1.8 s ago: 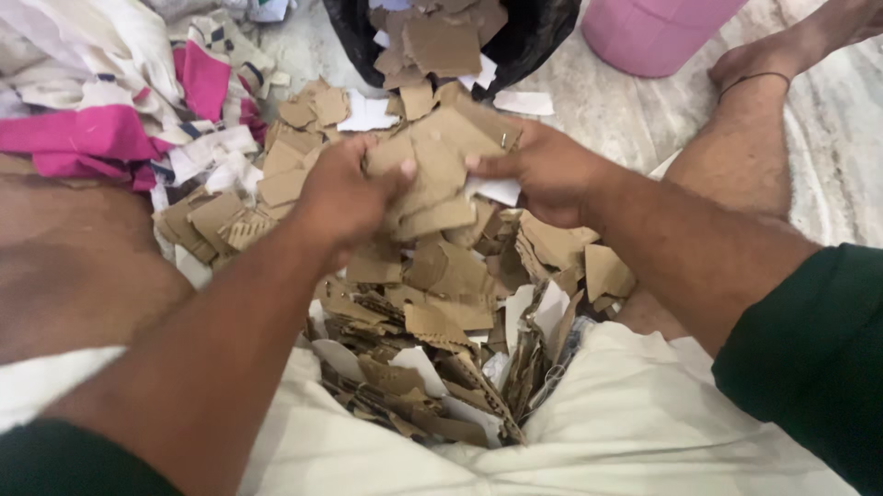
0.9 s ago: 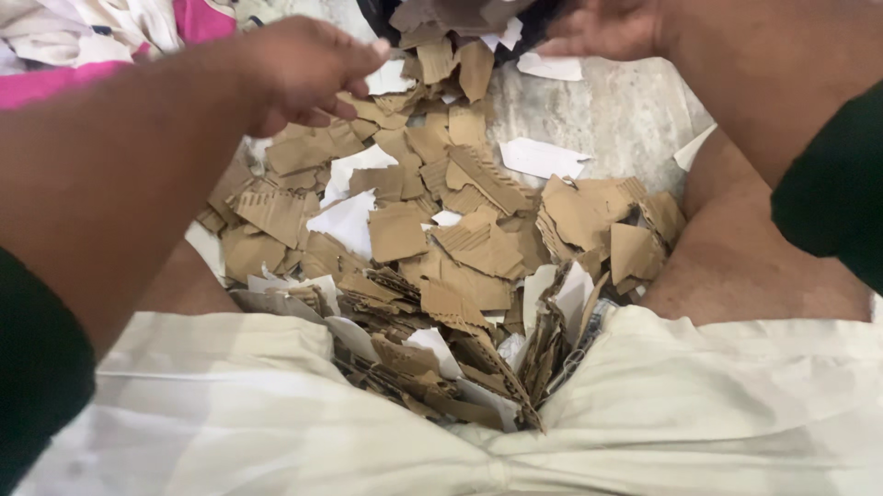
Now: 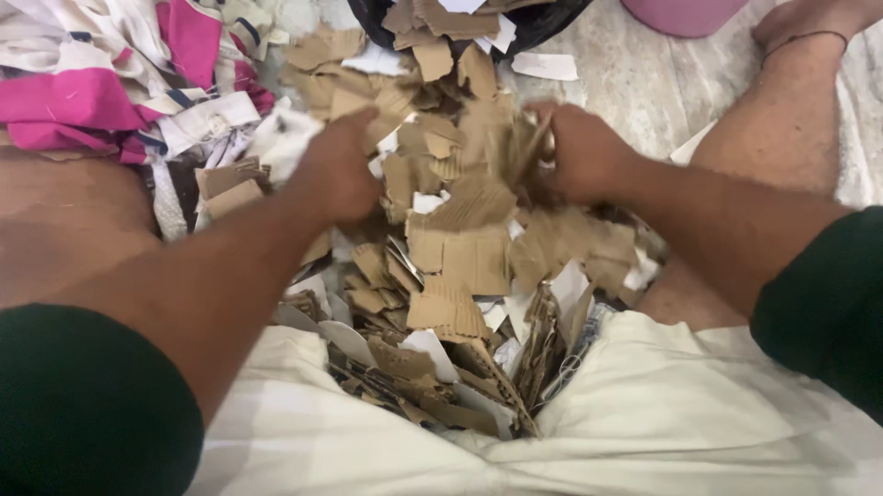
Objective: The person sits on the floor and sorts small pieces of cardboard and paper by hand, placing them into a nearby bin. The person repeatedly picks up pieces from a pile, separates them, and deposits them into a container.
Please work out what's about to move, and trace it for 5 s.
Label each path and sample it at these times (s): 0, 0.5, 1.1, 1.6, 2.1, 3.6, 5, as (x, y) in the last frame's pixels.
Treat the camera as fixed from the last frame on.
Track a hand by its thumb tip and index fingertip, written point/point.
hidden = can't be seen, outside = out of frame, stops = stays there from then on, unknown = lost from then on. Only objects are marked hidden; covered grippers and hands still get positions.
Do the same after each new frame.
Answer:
handful of torn cardboard pieces: hidden hidden hidden hidden (457, 171) (451, 152) (474, 22)
pile of cardboard and paper scraps: (444, 241) (443, 249) (455, 251) (451, 235) (458, 239) (448, 280) (448, 280)
left hand: (380, 178)/(376, 112) (412, 354)/(431, 207) (410, 267)/(414, 161) (363, 182)/(300, 157) (396, 205)/(369, 160) (424, 170)/(407, 152) (341, 136)/(324, 113)
right hand: (541, 192)/(530, 107) (546, 366)/(464, 219) (525, 215)/(519, 179) (573, 149)/(611, 149) (548, 153)/(528, 160) (500, 152)/(490, 127) (542, 2)/(519, 17)

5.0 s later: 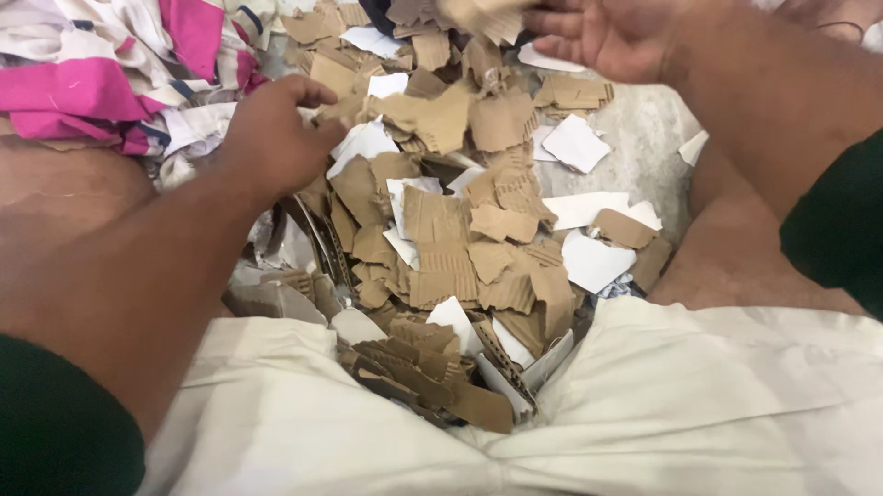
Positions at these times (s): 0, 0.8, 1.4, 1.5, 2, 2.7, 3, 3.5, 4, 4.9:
handful of cardboard and paper scraps: hidden hidden (406, 149) (445, 172) (467, 212) hidden hidden hidden hidden hidden
handful of torn cardboard pieces: hidden hidden hidden hidden hidden hidden hidden (428, 135) (440, 172) (474, 169)
left hand: (348, 127)/(331, 104) (373, 193)/(350, 136) (378, 132)/(373, 109) (416, 162)/(400, 133) (443, 193)/(418, 139) (381, 160)/(357, 140) (401, 171)/(352, 120) (416, 180)/(410, 162) (420, 208)/(423, 165) (427, 175)/(381, 118)
right hand: outside/(529, 10) (516, 218)/(513, 192) (531, 155)/(519, 137) (513, 158)/(502, 141) (482, 197)/(482, 160) (520, 101)/(535, 80) (504, 175)/(526, 125) (490, 196)/(497, 141) (474, 181)/(505, 108) (515, 149)/(501, 121)

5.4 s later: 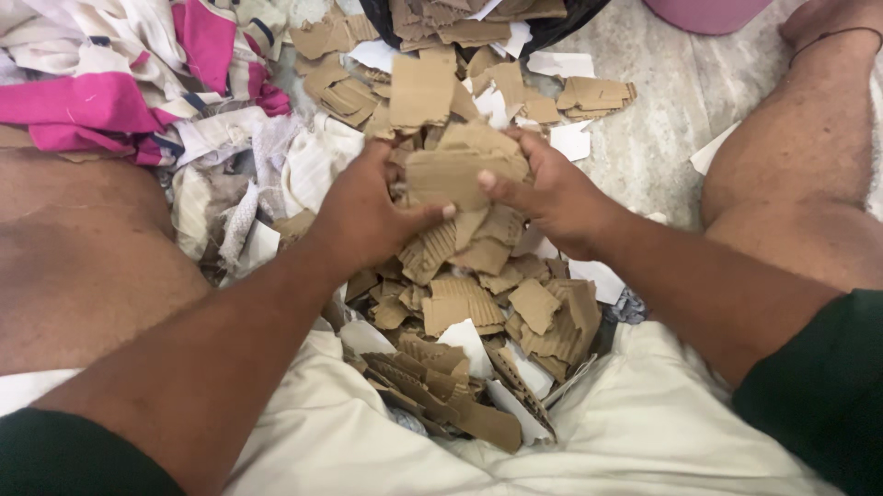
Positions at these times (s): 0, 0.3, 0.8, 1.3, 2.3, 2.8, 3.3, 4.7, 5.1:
handful of torn cardboard pieces: (462, 190) (482, 169) (508, 190) hidden hidden hidden hidden hidden hidden
handful of cardboard and paper scraps: hidden hidden hidden hidden (469, 153) (479, 158) (457, 169) (424, 168) (456, 175)
left hand: (451, 212)/(409, 157) (429, 171)/(403, 149) (391, 169)/(353, 114) (392, 165)/(358, 127) (450, 263)/(456, 170) (454, 275)/(473, 200) (458, 211)/(445, 166) (413, 208)/(390, 187) (448, 209)/(441, 188)
right hand: (487, 170)/(485, 143) (515, 146)/(509, 139) (518, 157)/(507, 158) outside/(543, 2) (490, 191)/(494, 153) (501, 196)/(493, 163) (485, 212)/(469, 164) (511, 196)/(511, 151) (471, 189)/(481, 186)

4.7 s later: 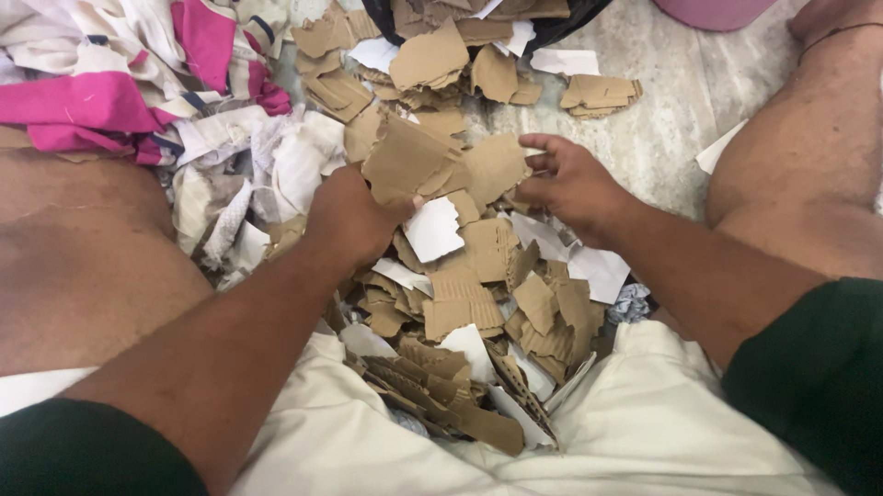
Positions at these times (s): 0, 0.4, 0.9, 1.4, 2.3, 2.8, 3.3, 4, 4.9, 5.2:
handful of cardboard and paper scraps: (428, 163) (460, 170) (519, 119) (535, 98) hidden hidden hidden hidden hidden hidden
pile of cardboard and paper scraps: (469, 303) (469, 303) (469, 303) (469, 303) (469, 303) (469, 303) (466, 266) (466, 248) (457, 259) (448, 292)
left hand: (416, 203)/(394, 182) (451, 204)/(445, 183) (384, 142)/(378, 150) (397, 157)/(393, 151) (371, 135)/(366, 134) (432, 360)/(483, 204) (437, 284)/(453, 171) (433, 316)/(443, 170) (409, 187)/(400, 180) (412, 177)/(409, 173)
right hand: (515, 191)/(515, 146) (475, 184)/(485, 182) (546, 116)/(546, 115) (571, 94)/(559, 102) unknown

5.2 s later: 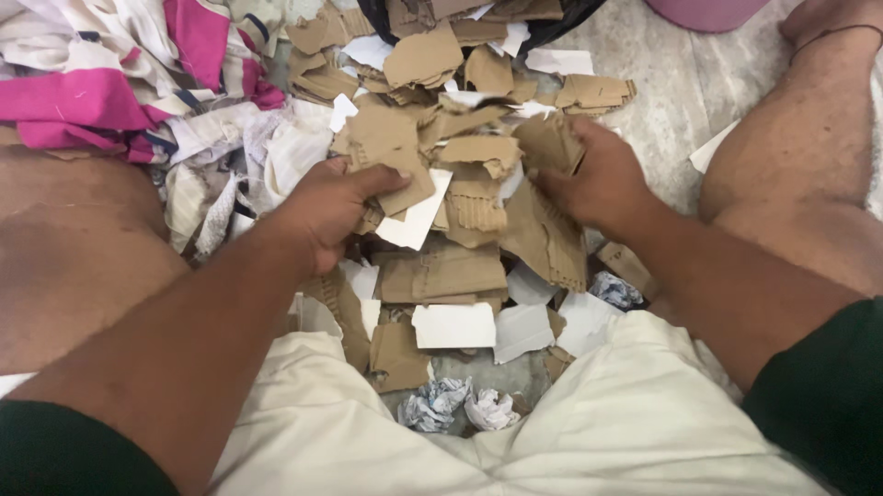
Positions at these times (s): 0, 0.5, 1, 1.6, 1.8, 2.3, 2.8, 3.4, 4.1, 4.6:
handful of cardboard and paper scraps: (462, 179) (464, 204) (477, 173) (481, 205) (480, 198) (499, 216) hidden hidden hidden hidden
pile of cardboard and paper scraps: (444, 282) (444, 282) (444, 282) (444, 282) (444, 282) (444, 282) (444, 282) (444, 282) (447, 276) (431, 301)
left hand: (405, 176)/(402, 172) (440, 185)/(428, 175) (396, 152)/(404, 152) (455, 219)/(435, 173) (457, 221)/(436, 178) (348, 130)/(348, 139) (353, 133)/(352, 141) (416, 193)/(368, 139) (425, 303)/(411, 189) (453, 264)/(433, 184)
right hand: (534, 173)/(554, 133) (505, 180)/(477, 155) (533, 172)/(527, 131) (488, 189)/(485, 160) (484, 198)/(478, 171) (511, 189)/(491, 190) unknown

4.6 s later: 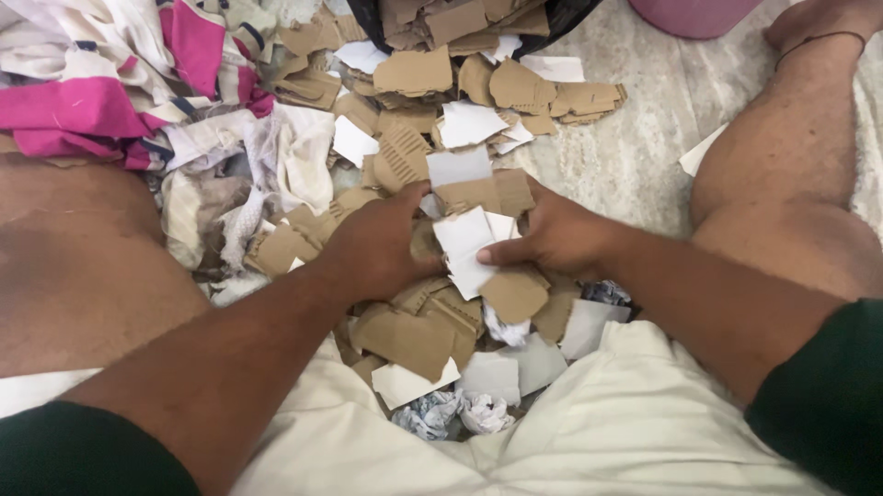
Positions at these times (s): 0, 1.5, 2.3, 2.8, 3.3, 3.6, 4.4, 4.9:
handful of cardboard and paper scraps: (476, 237) (443, 207) (459, 202) (504, 194) hidden hidden hidden hidden
pile of cardboard and paper scraps: (435, 310) (435, 310) (435, 310) (435, 310) (435, 310) (435, 310) (432, 240) (421, 218)
left hand: (449, 268)/(427, 188) (435, 202)/(426, 182) (446, 191)/(432, 170) (341, 123)/(333, 115) (315, 120)/(306, 111) (330, 123)/(322, 121) (400, 306)/(431, 182) (386, 232)/(330, 133)
right hand: (482, 254)/(484, 184) (511, 231)/(498, 210) (500, 172)/(479, 162) (509, 185)/(495, 161) (529, 7)/(514, 14) (537, 99)/(539, 102) (513, 287)/(478, 185) (596, 265)/(591, 180)

